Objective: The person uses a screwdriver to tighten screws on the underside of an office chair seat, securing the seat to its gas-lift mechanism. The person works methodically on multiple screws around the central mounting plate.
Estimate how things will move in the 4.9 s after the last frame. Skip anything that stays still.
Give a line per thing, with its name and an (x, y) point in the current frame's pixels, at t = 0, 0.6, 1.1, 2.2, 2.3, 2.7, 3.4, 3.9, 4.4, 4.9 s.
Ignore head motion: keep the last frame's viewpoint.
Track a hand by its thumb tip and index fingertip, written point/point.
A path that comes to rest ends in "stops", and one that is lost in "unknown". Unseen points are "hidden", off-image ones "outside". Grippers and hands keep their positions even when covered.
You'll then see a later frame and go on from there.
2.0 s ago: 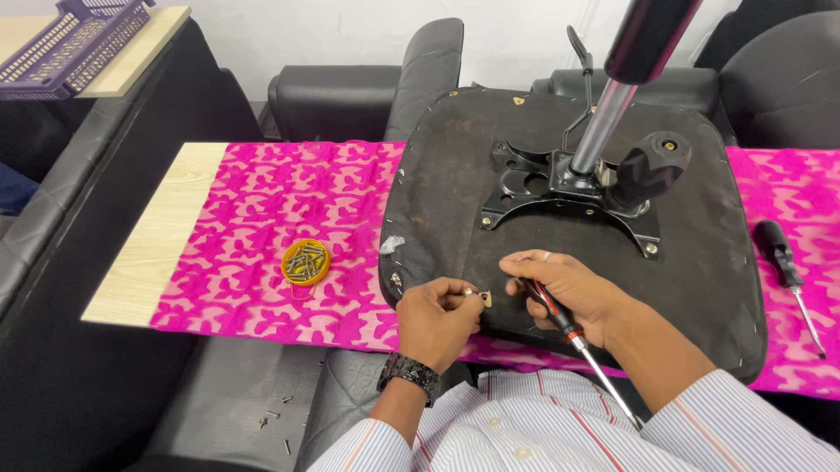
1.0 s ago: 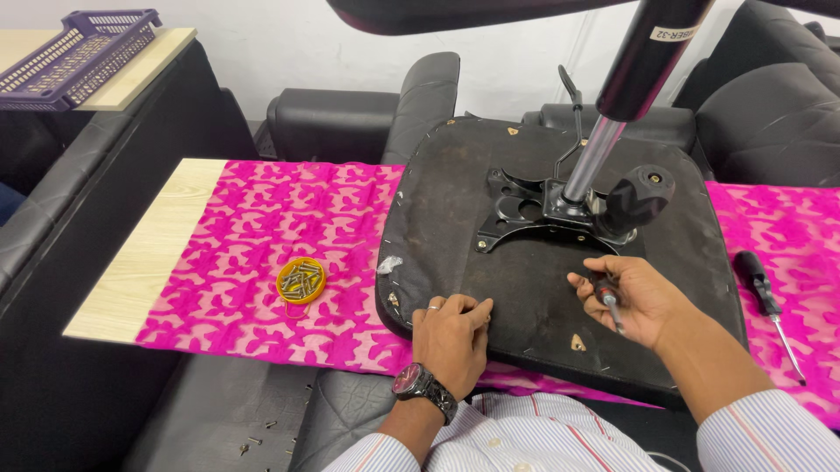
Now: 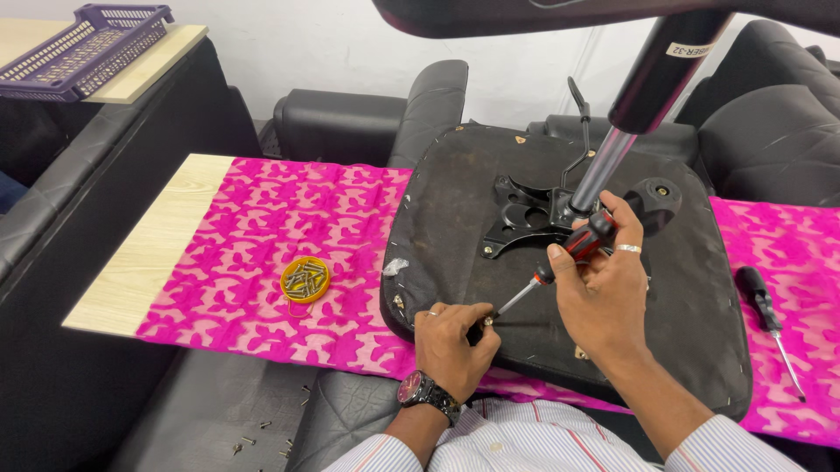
red and black screwdriver: (554, 266) (527, 262) (514, 264) (513, 263) (514, 263) (516, 265) (512, 266) (510, 263) (512, 265) (519, 261)
left hand: (488, 327)/(489, 311) (486, 328)/(479, 284) stops
right hand: (555, 249)/(605, 197) (517, 262)/(558, 201) (502, 273)/(532, 212) (507, 262)/(533, 211) (512, 264)/(533, 211) (510, 270)/(534, 219) (508, 270)/(528, 221) (499, 266)/(526, 214) (498, 269)/(525, 215) (517, 259)/(537, 195)

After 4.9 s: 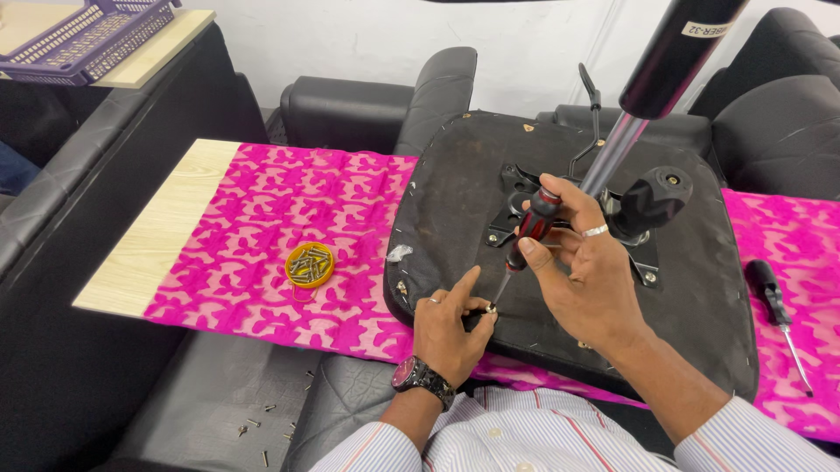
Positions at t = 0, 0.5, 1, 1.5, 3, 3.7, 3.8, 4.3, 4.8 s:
right hand: (521, 245)/(543, 180) (510, 249)/(531, 192) (507, 252)/(530, 195) (518, 252)/(539, 196) (509, 255)/(531, 202) (508, 253)/(525, 199) (510, 254)/(532, 199) (511, 247)/(530, 199) (518, 252)/(551, 209)

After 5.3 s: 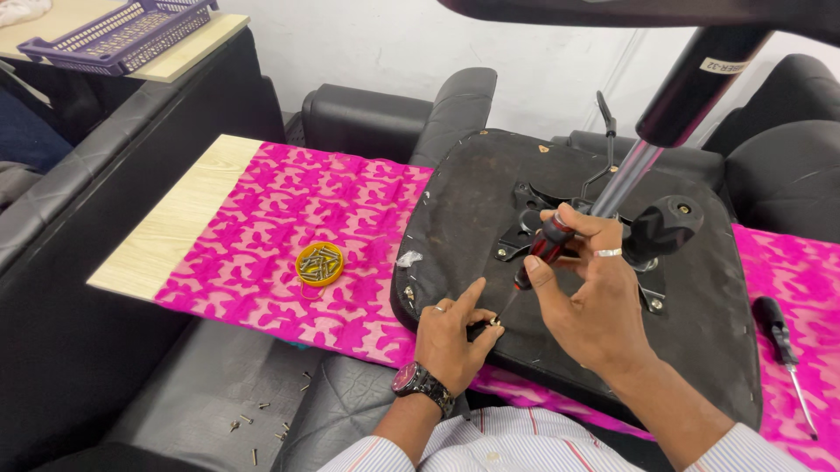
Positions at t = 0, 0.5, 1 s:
right hand: (528, 260)/(561, 215) (524, 261)/(553, 219) (529, 276)/(568, 236)

